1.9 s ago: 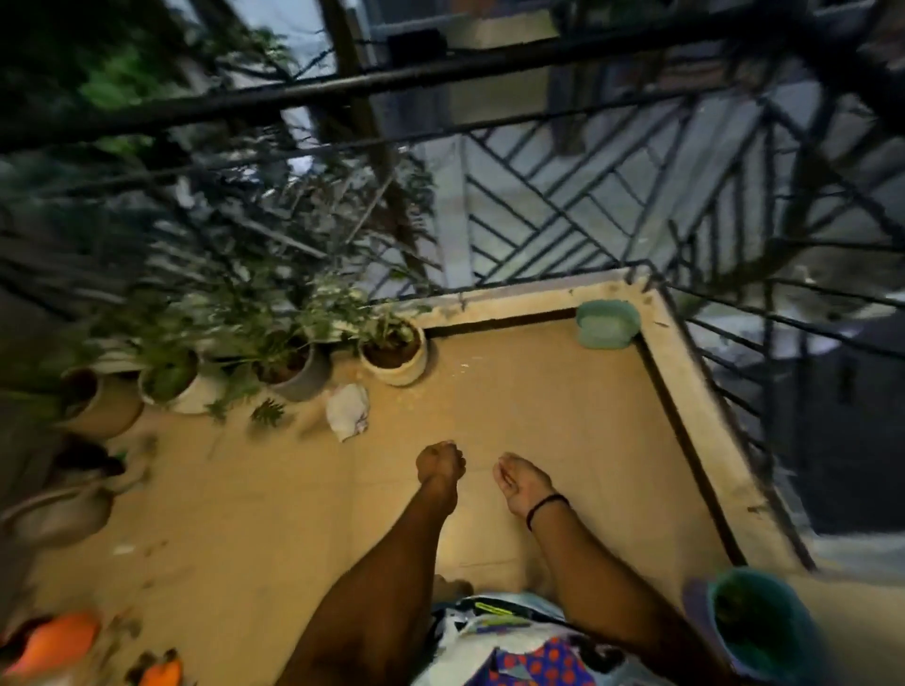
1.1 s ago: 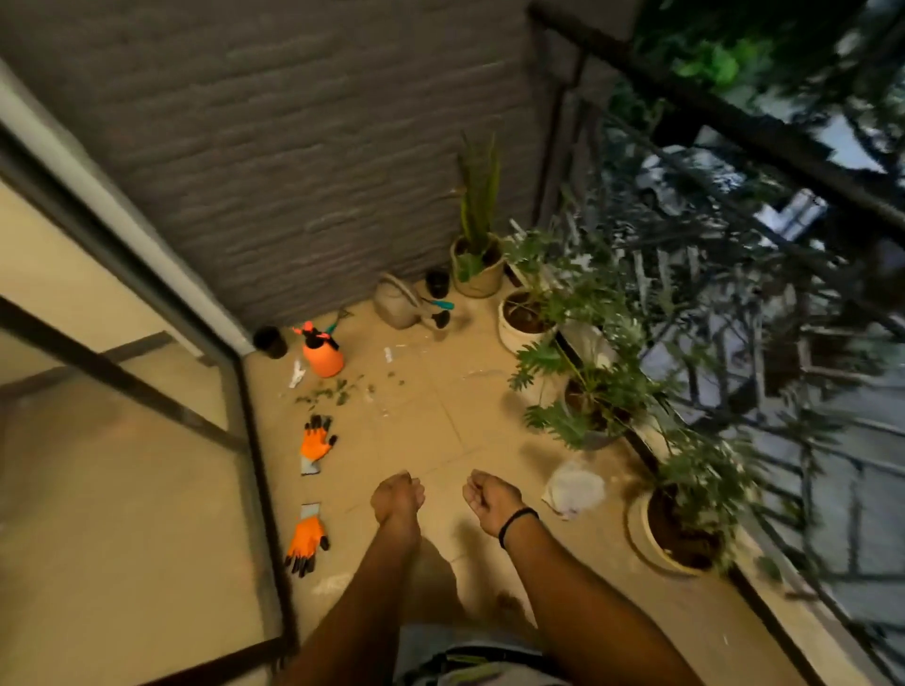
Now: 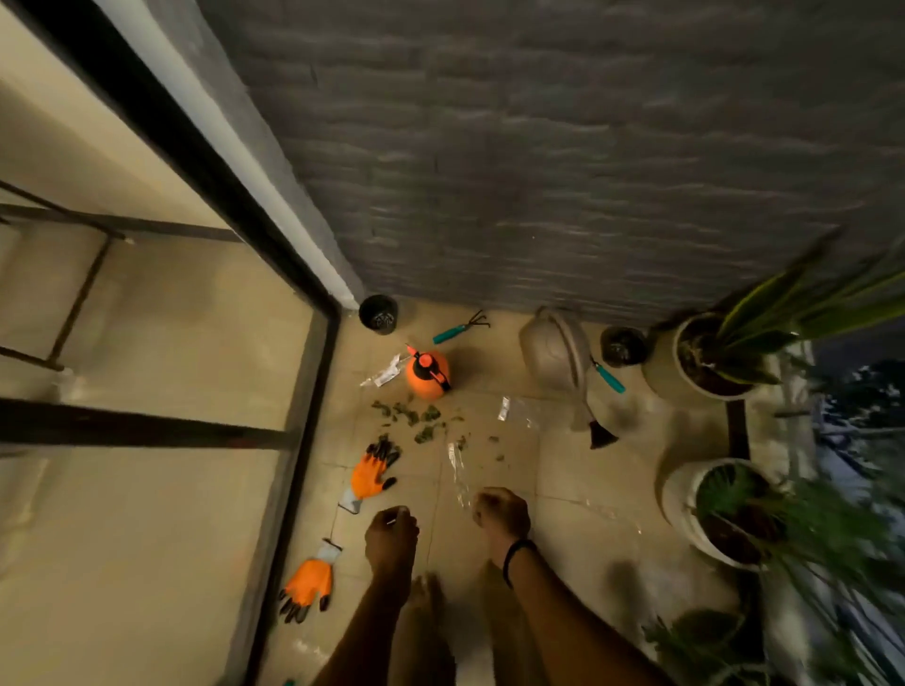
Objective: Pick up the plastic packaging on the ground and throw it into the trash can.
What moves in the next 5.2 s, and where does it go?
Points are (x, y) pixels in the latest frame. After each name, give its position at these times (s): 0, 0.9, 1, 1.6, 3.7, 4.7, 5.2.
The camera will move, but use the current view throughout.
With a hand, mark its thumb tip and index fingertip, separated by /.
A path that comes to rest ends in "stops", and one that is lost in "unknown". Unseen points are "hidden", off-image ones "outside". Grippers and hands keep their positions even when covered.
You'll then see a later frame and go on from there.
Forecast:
left hand: (403, 512)/(409, 515) (428, 460)/(428, 454) (433, 460)/(432, 454) (456, 446)/(457, 441) (427, 440)/(425, 427) unknown
right hand: (474, 499)/(469, 499) (466, 452)/(459, 446) (464, 447)/(457, 440) (495, 451)/(496, 444) (435, 433)/(437, 422) (435, 425)/(433, 416) (432, 432)/(429, 430)

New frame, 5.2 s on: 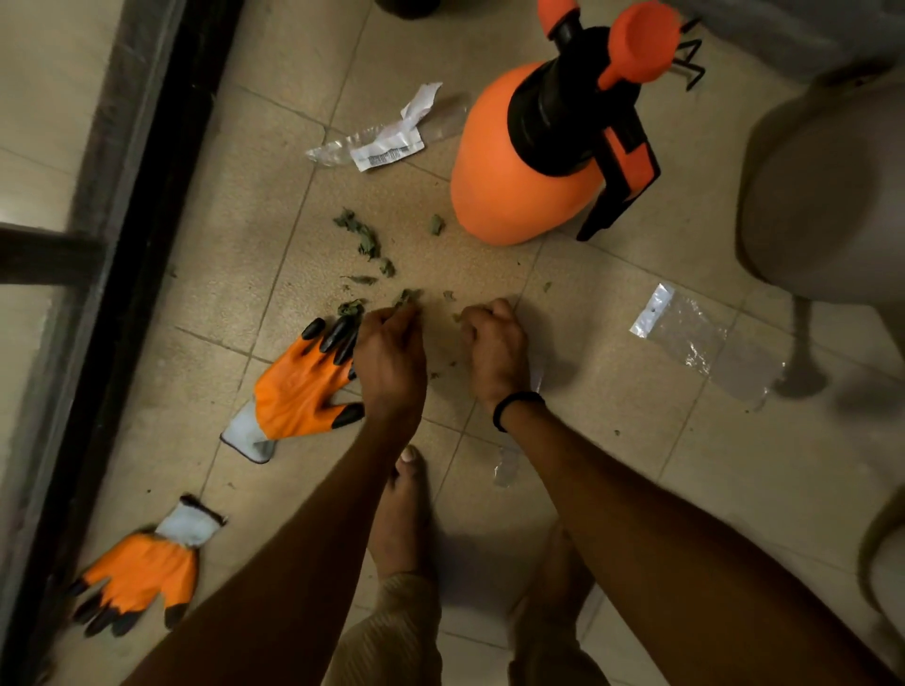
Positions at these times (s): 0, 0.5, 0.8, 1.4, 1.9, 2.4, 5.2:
bunch of green leaf scraps: (464, 320) (478, 401) hidden hidden hidden hidden hidden
bunch of green leaf scraps: (407, 298) (325, 380) hidden hidden hidden hidden hidden
left hand: (410, 319)/(408, 305) (328, 405)/(343, 395) unknown
right hand: (477, 326)/(469, 318) (474, 391)/(475, 383) unknown

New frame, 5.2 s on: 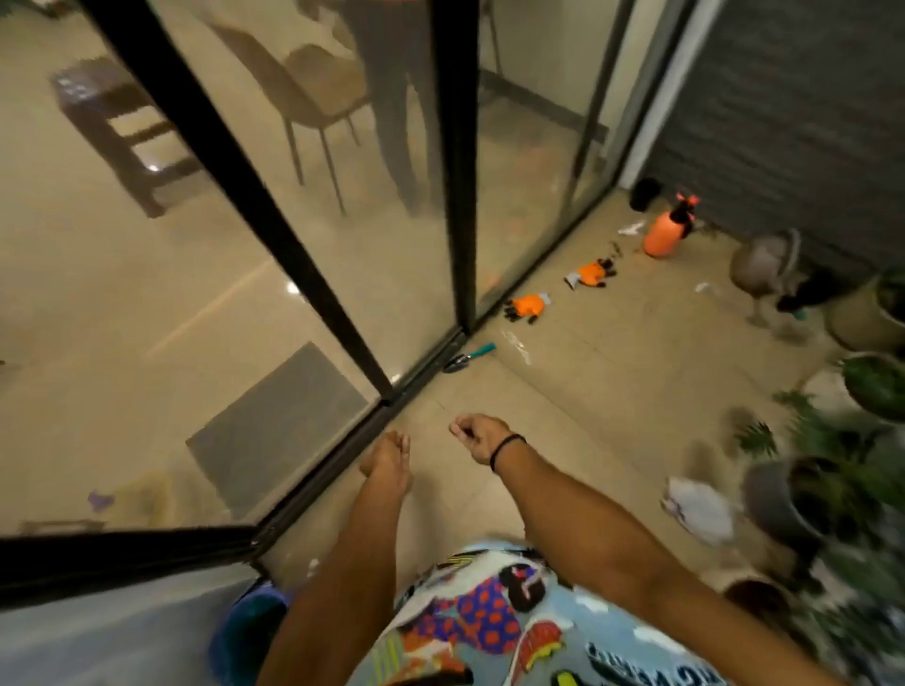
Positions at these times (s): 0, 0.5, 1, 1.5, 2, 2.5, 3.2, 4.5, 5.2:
right hand: (457, 431)/(453, 423) (634, 352)/(633, 346) (696, 234)/(698, 232) (705, 218)/(702, 219) (632, 277)/(629, 274) (615, 274)/(614, 271) (640, 266)/(637, 265) (632, 252)/(628, 245) (628, 255)/(623, 252)

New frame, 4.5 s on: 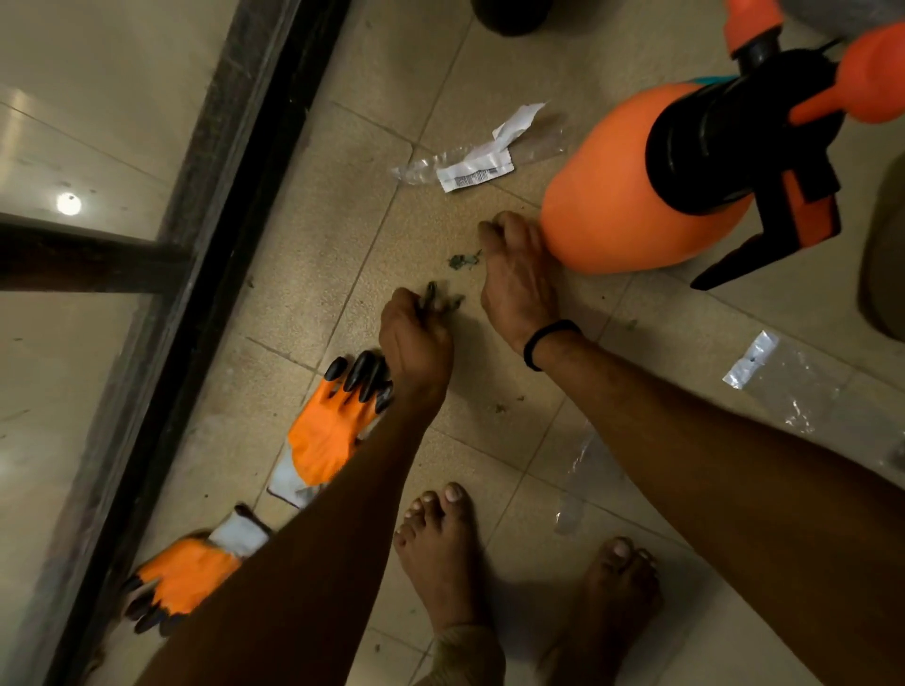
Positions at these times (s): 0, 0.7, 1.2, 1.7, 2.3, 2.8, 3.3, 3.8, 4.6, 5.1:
few small green leaf bits: (489, 235) (499, 278) (505, 306) hidden hidden hidden hidden hidden hidden hidden
left hand: (430, 308)/(425, 317) (376, 304)/(413, 339) (418, 329)/(420, 320) (438, 388)/(417, 371) (476, 393)/(466, 395) unknown
right hand: (499, 271)/(485, 230) (484, 292)/(469, 275) (501, 304)/(491, 304) (510, 299)/(499, 299) (659, 352)/(650, 336) (633, 349)/(625, 345) (582, 382)/(578, 357) (602, 346)/(590, 345) (530, 425)/(515, 407) (601, 373)/(594, 362)

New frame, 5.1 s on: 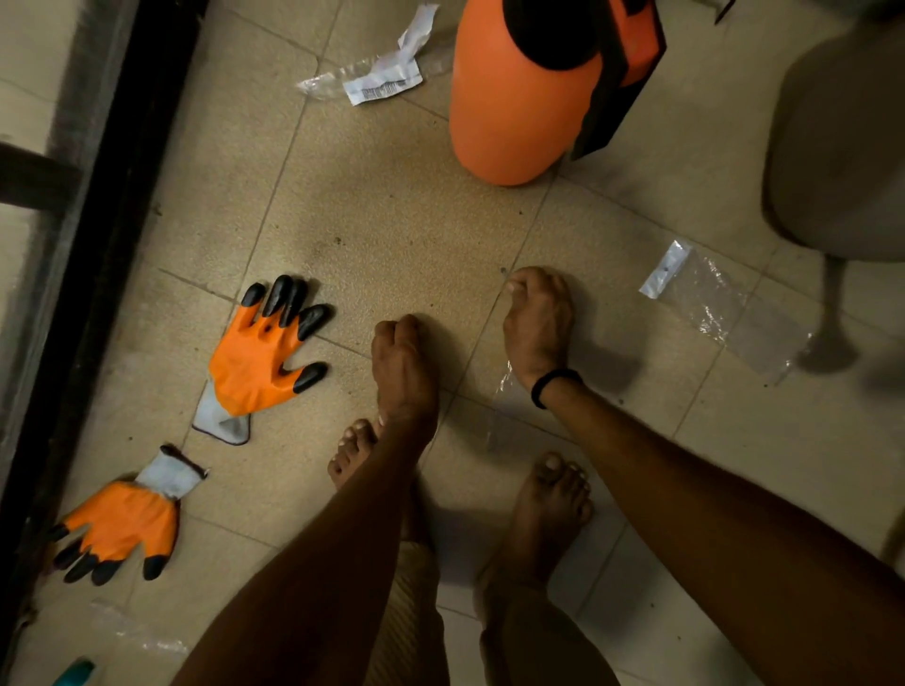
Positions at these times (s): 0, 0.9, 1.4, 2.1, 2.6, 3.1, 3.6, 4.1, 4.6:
right hand: (520, 287)/(514, 278) (619, 349)/(623, 344) (649, 423)/(634, 419) (637, 408)/(629, 397) (557, 409)/(551, 407) (574, 409)/(566, 389) (740, 559)/(765, 583) unknown

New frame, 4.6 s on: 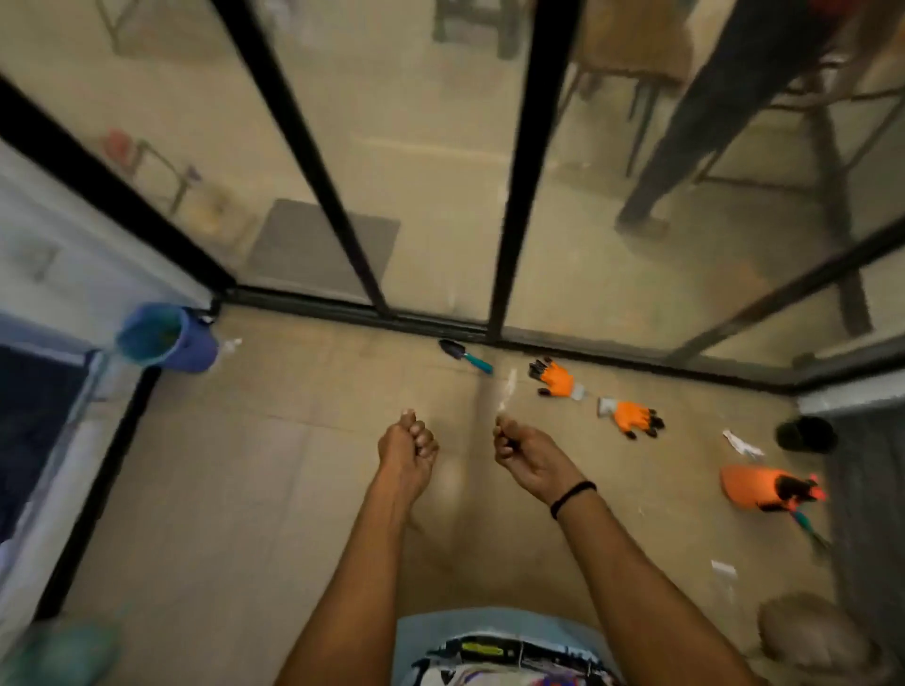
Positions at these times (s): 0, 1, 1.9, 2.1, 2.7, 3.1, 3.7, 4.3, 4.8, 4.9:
left hand: (413, 419)/(413, 425) (78, 341)/(69, 336) (188, 350)/(185, 350) (261, 358)/(257, 358) (482, 448)/(480, 455) (593, 505)/(586, 511) (644, 501)/(639, 503) (643, 491)/(637, 493) (587, 428)/(585, 437) (550, 414)/(548, 422)
right hand: (499, 431)/(498, 427) (126, 311)/(121, 311) (210, 346)/(211, 346) (277, 370)/(280, 370) (494, 507)/(494, 506) (606, 578)/(608, 579) (660, 542)/(663, 544) (645, 537)/(641, 535) (628, 460)/(623, 463) (597, 442)/(594, 445)

